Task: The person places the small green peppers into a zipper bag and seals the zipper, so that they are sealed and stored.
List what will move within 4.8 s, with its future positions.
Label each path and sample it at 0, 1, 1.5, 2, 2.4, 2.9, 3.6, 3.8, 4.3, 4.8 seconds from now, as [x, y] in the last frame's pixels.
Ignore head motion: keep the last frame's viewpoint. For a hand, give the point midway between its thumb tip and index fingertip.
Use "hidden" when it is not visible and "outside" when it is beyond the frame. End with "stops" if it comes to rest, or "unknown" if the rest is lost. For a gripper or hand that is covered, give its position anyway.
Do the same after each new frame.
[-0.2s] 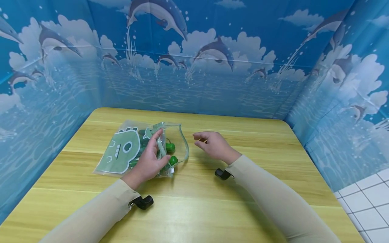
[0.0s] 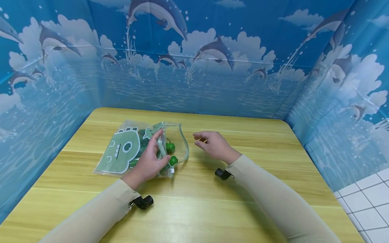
left hand: [172, 142] [175, 143] [176, 157] [173, 178] [174, 182] [177, 180] [178, 182] [178, 179] [179, 175] [181, 171]

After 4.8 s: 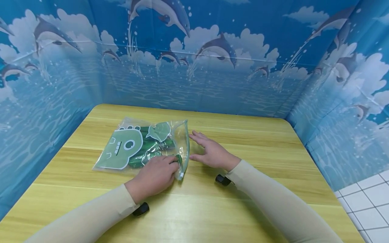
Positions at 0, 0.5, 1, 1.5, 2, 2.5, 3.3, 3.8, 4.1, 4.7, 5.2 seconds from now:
left hand: [182, 170] [177, 167] [176, 160] stops
right hand: [195, 146] [190, 152] [184, 160] [183, 158] [182, 158] [182, 159] [183, 159] [184, 158] stops

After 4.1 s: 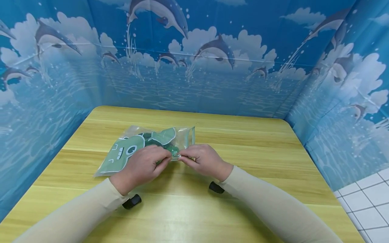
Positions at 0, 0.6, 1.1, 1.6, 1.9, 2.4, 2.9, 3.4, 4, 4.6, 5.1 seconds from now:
right hand: [184, 159] [184, 158] [185, 158] [186, 157] [187, 157] [188, 157] [190, 157] [191, 156] [193, 154] stops

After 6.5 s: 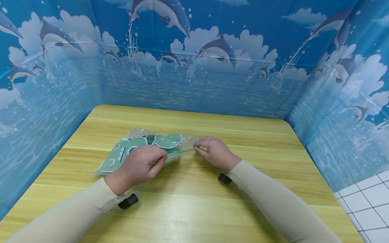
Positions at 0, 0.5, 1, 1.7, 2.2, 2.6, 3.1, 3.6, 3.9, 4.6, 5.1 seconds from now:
right hand: [200, 149] [202, 148] [203, 147] [205, 146] [205, 146] [205, 145] [206, 144] [208, 142] [209, 141] [209, 138] [210, 137]

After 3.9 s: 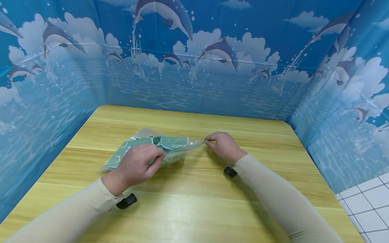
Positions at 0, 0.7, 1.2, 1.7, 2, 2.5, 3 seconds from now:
clear zipper bag with green cartoon print, holding green peppers: [153, 148] [153, 149] [153, 150] [156, 152] [159, 154] [161, 156] [163, 158]
left hand: [168, 156] [171, 158] [177, 159] [188, 161] [196, 162] [205, 172] [207, 181]
right hand: [211, 143] [211, 139] [212, 138] [217, 134] [222, 130] [229, 130] unknown

